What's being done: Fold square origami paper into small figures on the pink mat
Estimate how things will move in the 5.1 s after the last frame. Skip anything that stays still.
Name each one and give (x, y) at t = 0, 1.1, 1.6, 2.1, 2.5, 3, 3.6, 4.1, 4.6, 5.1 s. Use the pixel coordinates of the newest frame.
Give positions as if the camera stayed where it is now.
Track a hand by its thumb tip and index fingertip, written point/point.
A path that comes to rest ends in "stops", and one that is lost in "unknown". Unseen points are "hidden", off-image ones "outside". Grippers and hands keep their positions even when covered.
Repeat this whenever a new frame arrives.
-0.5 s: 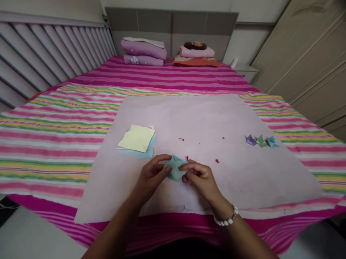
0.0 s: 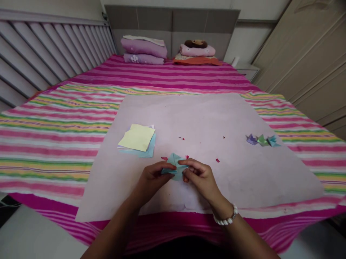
light blue folded origami paper: (175, 166) (174, 166) (174, 164) (176, 165) (177, 175) (174, 173) (176, 173) (178, 172) (179, 170) (177, 168)
left hand: (174, 176)/(175, 169) (174, 170)/(174, 167) (173, 169)/(173, 164) (176, 177)/(175, 161) (172, 177)/(175, 173) (171, 174)/(173, 174) (173, 174)/(176, 172) (174, 174)/(176, 172) (173, 174)/(178, 171) (172, 176)/(180, 171)
right hand: (182, 170)/(179, 164) (180, 168)/(180, 165) (182, 166)/(187, 164) (189, 161)/(186, 163) (187, 178)/(182, 169) unknown

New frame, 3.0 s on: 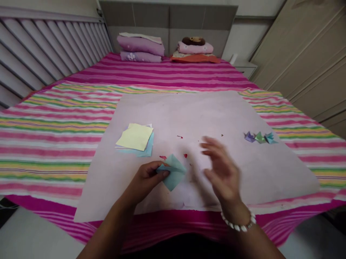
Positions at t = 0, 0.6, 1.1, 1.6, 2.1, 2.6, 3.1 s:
light blue folded origami paper: (172, 172) (173, 172) (176, 171) (177, 169) (175, 167) stops
left hand: (169, 172)/(171, 172) (171, 173)/(174, 170) (172, 173)/(174, 171) (171, 173)/(176, 170) (170, 175)/(178, 169) (174, 171)/(177, 166) (173, 169)/(174, 170)

